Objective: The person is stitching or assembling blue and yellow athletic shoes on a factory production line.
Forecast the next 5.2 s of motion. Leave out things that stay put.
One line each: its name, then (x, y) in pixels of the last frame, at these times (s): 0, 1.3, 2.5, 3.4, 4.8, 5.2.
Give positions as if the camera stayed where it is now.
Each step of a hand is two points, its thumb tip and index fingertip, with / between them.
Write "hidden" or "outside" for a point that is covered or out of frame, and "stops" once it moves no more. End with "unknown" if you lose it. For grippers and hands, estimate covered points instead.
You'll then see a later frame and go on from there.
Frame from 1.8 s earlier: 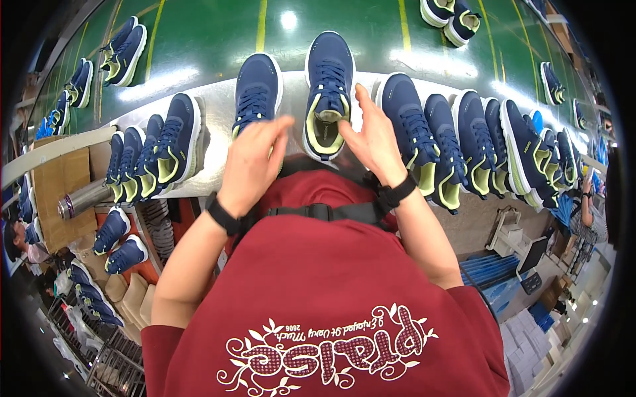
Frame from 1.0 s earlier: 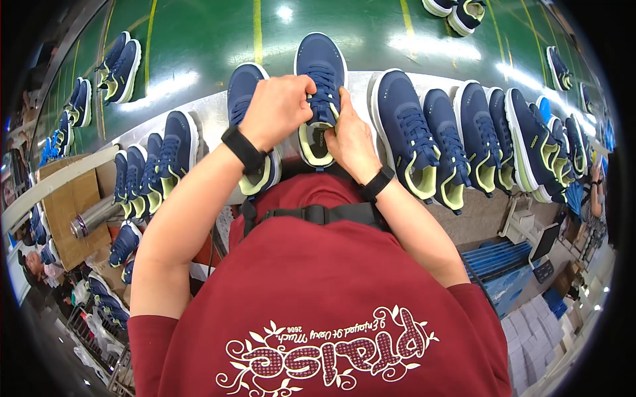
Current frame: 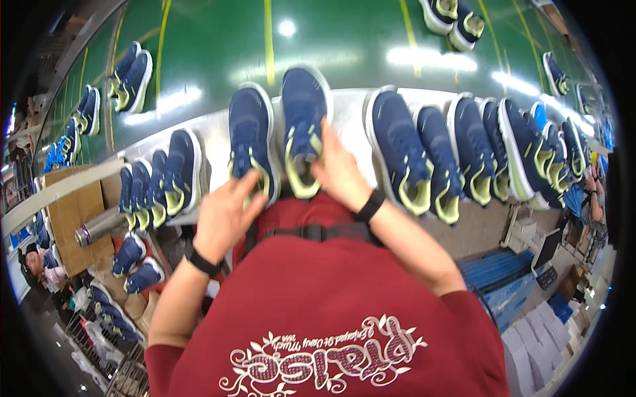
navy sneaker with lime lining: (252, 139) (311, 47) stops
navy sneaker with lime lining: (306, 127) (353, 65) stops
navy sneaker with lime lining: (123, 67) (104, 71) (183, 182) (233, 174) (249, 186) (246, 184)
navy sneaker with lime lining: (135, 82) (116, 81) (224, 174) (271, 169) (294, 168) (294, 168)
left hand: (262, 205)/(262, 177) (124, 114)/(117, 97) (245, 215)/(245, 200) (267, 211)/(281, 193) (272, 229)/(277, 220) (266, 222)/(265, 219)
right hand: (321, 164)/(330, 122) (272, 170)/(268, 153) (252, 189)/(262, 150) (290, 188)/(297, 154) (261, 198)/(259, 190) (255, 198)/(243, 184)

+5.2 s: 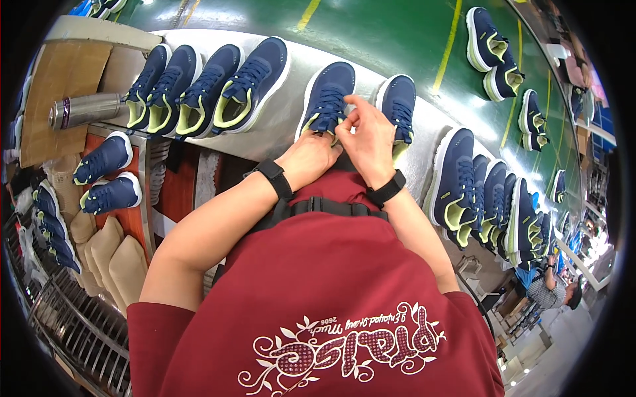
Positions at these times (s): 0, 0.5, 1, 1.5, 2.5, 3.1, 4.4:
navy sneaker with lime lining: (327, 103) (326, 104) (324, 108) (360, 92) outside outside hidden
navy sneaker with lime lining: (397, 113) (397, 113) (397, 113) (405, 113) (474, 7) (474, 7) hidden
navy sneaker with lime lining: hidden hidden hidden hidden hidden outside (378, 87)
navy sneaker with lime lining: outside outside outside outside outside outside (423, 118)
left hand: (329, 155)/(329, 151) (330, 155)/(330, 150) (327, 161)/(329, 153) (379, 166)/(390, 145) (410, 23)/(415, 7) outside (375, 161)/(393, 144)
right hand: (347, 121)/(347, 99) (354, 122)/(356, 93) (345, 150)/(338, 120) (425, 133)/(441, 119) (433, 153)/(451, 137) (427, 139)/(443, 124) (402, 142)/(429, 118)

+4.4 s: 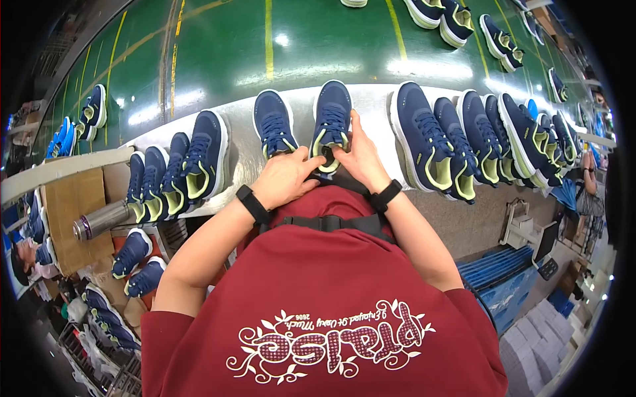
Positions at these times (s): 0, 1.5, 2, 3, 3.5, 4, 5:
navy sneaker with lime lining: (274, 127) (261, 140) stops
navy sneaker with lime lining: (332, 124) (315, 134) stops
left hand: (314, 183)/(323, 161) (324, 188)/(318, 177) (322, 187)/(316, 179) (310, 127)/(312, 117) (303, 129)/(308, 116) (307, 164)/(299, 136) (305, 164)/(302, 144)
right hand: (337, 151)/(354, 113) (330, 133)/(328, 126) (346, 124)/(341, 109) (329, 162)/(344, 132) (327, 164)/(341, 132) (335, 141)/(334, 134) (331, 134)/(328, 126)

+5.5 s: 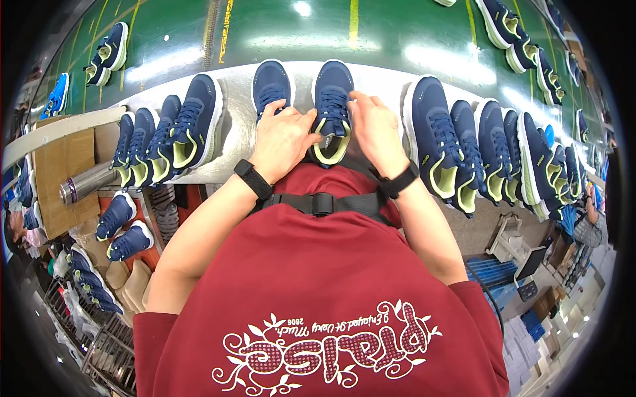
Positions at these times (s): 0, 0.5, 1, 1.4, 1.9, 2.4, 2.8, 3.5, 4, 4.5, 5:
navy sneaker with lime lining: (272, 97) (272, 97) (272, 97) (272, 97) (272, 97) (272, 97) (272, 97) (283, 117) stops
navy sneaker with lime lining: (333, 109) (330, 113) (329, 114) (328, 114) (325, 116) (315, 115) (332, 110) (338, 102) stops
left hand: (317, 138)/(317, 114) (306, 122)/(308, 107) (317, 100)/(320, 92) (311, 99)/(319, 89) (293, 103)/(302, 89) (204, 123)/(202, 110) (241, 142)/(233, 125) (279, 144)/(259, 107) (281, 149)/(262, 109) (274, 153)/(263, 117) (270, 115)/(273, 104)
right hand: (363, 112)/(356, 92) (350, 140)/(357, 108) (335, 141)/(354, 111) (336, 140)/(353, 111) (332, 141)/(350, 110) (326, 152)/(342, 122) (356, 129)/(359, 106) (306, 119)/(303, 109) (305, 121)/(300, 108) (303, 131)/(308, 113) (302, 143)/(311, 126)

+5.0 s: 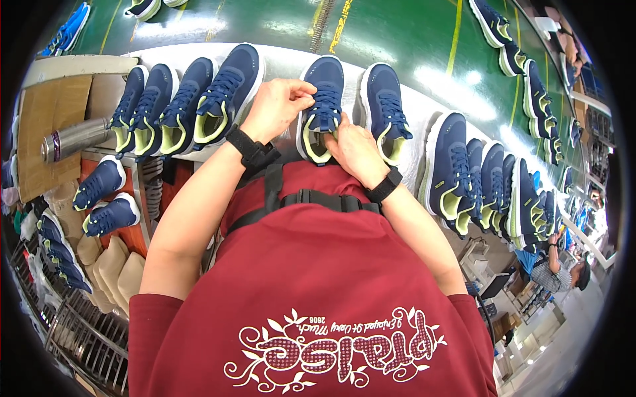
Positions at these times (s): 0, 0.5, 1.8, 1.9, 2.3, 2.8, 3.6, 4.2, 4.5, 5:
navy sneaker with lime lining: (322, 107) (327, 104) (318, 108) (318, 109) (321, 109) (321, 108) (319, 107) (321, 107) (324, 108) (352, 95)
navy sneaker with lime lining: (385, 111) (385, 111) (385, 111) (385, 111) (385, 111) (385, 111) (385, 111) (385, 111) (385, 111) (421, 105)
left hand: (308, 100)/(312, 90) (315, 96)/(323, 80) (311, 139)/(296, 102) (311, 138)/(295, 101) (312, 136)/(296, 100) (314, 136)/(298, 100) (301, 119)/(300, 92) (310, 90)/(311, 81) (317, 92)/(321, 84) (367, 158)/(382, 133)
right hand: (332, 136)/(342, 120) (339, 133)/(345, 122) (338, 107)/(337, 93) (338, 107)/(335, 91) (340, 106)/(339, 80) (338, 104)/(333, 85) (336, 141)/(345, 113) (329, 132)/(344, 110) (334, 133)/(348, 111) (436, 109)/(443, 96)

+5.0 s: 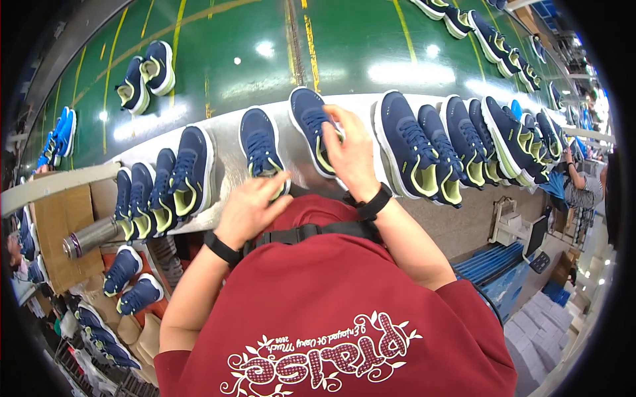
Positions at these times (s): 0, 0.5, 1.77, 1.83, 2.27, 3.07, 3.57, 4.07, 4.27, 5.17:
navy sneaker with lime lining: (262, 149) (287, 112) outside stops
navy sneaker with lime lining: (315, 129) (344, 108) outside stops
navy sneaker with lime lining: (133, 85) (133, 85) (133, 85) (133, 85) (133, 85) (133, 85) (133, 85) (133, 85) (154, 48) (253, 129)
navy sneaker with lime lining: (159, 68) (159, 68) (159, 68) (159, 68) (159, 68) (159, 68) (159, 68) (159, 68) (196, 39) (306, 118)
left hand: (285, 200)/(287, 174) (358, 162)/(345, 139) unknown
right hand: (327, 126)/(329, 109) (378, 138)/(370, 123) (351, 181)/(348, 164) (352, 181)/(349, 165) (352, 173)/(351, 162) (329, 182)/(328, 169) (324, 182)/(323, 169) (322, 180)/(328, 137) (322, 180)/(331, 137) (315, 147)/(325, 110)

